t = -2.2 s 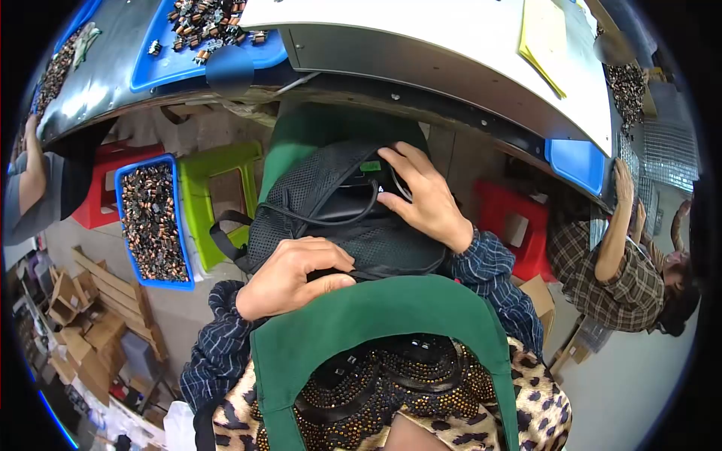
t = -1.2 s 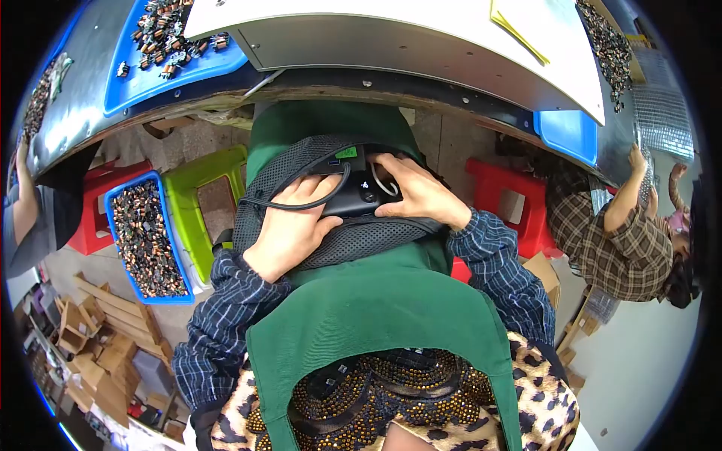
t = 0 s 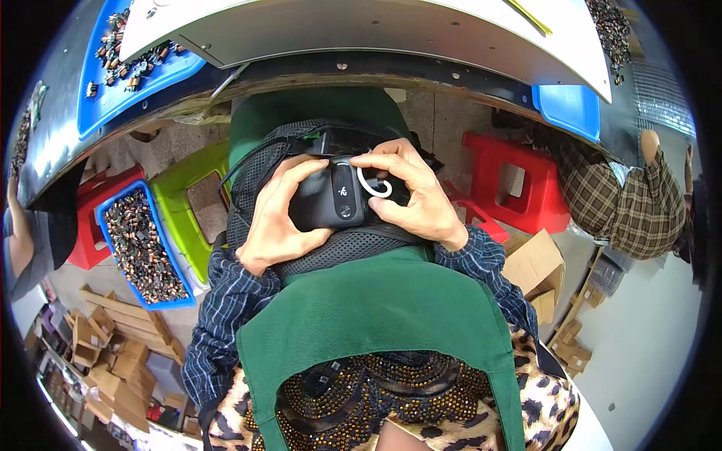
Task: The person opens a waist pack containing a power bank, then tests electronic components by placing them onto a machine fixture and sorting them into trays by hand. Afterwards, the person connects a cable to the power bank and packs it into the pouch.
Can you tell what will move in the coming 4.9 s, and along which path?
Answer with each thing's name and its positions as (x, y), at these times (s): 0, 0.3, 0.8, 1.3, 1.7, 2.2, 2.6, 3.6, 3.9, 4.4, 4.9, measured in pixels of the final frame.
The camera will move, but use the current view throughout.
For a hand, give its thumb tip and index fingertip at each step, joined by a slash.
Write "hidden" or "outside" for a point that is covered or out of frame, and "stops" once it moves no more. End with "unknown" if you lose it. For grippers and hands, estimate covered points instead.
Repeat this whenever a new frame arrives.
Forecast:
black mesh waist pack: (336, 231) (337, 230) (340, 228) (338, 214) (330, 216) (320, 208) (317, 198) (296, 206) (315, 188) (329, 207) (343, 214)
black power bank: (329, 197) (328, 198) (338, 197) (331, 186) (325, 181) (296, 195) (310, 193) (307, 198) (307, 207) (317, 182) (344, 183)
short white cable: (367, 187) (369, 189) (408, 175) (417, 170) (413, 185) (396, 212) (410, 195) (369, 238) (377, 209) (384, 185) (402, 183)
left hand: (326, 225)/(326, 163) (324, 231)/(328, 170) (323, 234)/(336, 172) (315, 210)/(328, 167) (314, 219)/(320, 174) (316, 219)/(325, 176) (334, 198)/(329, 154) (313, 217)/(314, 146) (315, 215)/(316, 147) (306, 214)/(311, 145) (319, 216)/(323, 148)
right hand: (372, 205)/(359, 161) (377, 177)/(360, 153) (395, 156)/(390, 148) (414, 149)/(407, 146) (418, 198)/(413, 175) (420, 206)/(410, 209) (412, 204)/(405, 174) (367, 219)/(358, 207) (379, 205)/(376, 184) (390, 181)/(384, 160) (388, 208)/(390, 181)

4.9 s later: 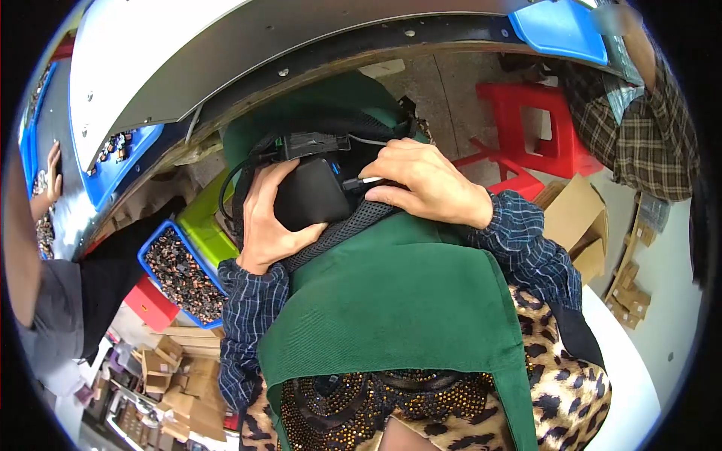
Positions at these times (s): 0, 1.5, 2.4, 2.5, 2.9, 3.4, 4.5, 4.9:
black mesh waist pack: (333, 214) (329, 212) (335, 207) (338, 205) (337, 206) (329, 199) (307, 183) (309, 185)
black power bank: (311, 194) (313, 199) (309, 197) (310, 197) (313, 196) (315, 190) (324, 178) (293, 194)
short white cable: (372, 176) (371, 173) (378, 161) (378, 160) (380, 161) (381, 156) (388, 156) (384, 119)
right hand: (371, 200)/(367, 174) (367, 204)/(370, 190) (382, 204)/(380, 126) (382, 205)/(381, 125) (385, 205)/(383, 125) (381, 198)/(377, 123) (374, 180)/(363, 121) (552, 95)/(524, 46)

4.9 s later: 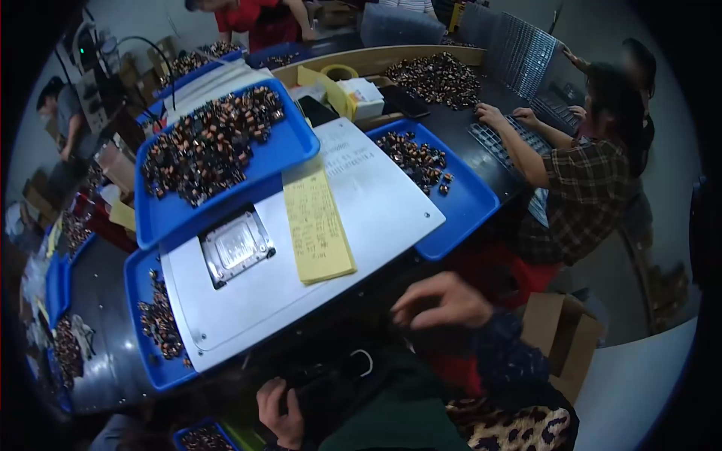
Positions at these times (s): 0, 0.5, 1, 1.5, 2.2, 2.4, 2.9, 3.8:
black mesh waist pack: (327, 389) (329, 375) hidden hidden hidden (331, 373) (308, 382) (312, 387)
black smartphone: (317, 110) (317, 110) (317, 100) (310, 86) (342, 71) (334, 105) (334, 105) hidden
left hand: (297, 393)/(290, 383) (295, 377)/(286, 371) (290, 391)/(270, 381) (280, 377)/(264, 367) (294, 365)/(282, 360) (290, 371)/(279, 366) (285, 375)/(274, 373) (272, 383)/(263, 375)
right hand: (413, 322)/(398, 304) (342, 98)/(342, 84) (325, 120)/(322, 92) (314, 103)/(327, 78) (359, 92)/(366, 68) (385, 87)/(383, 65) (406, 134)/(393, 106) (449, 205)/(438, 203)

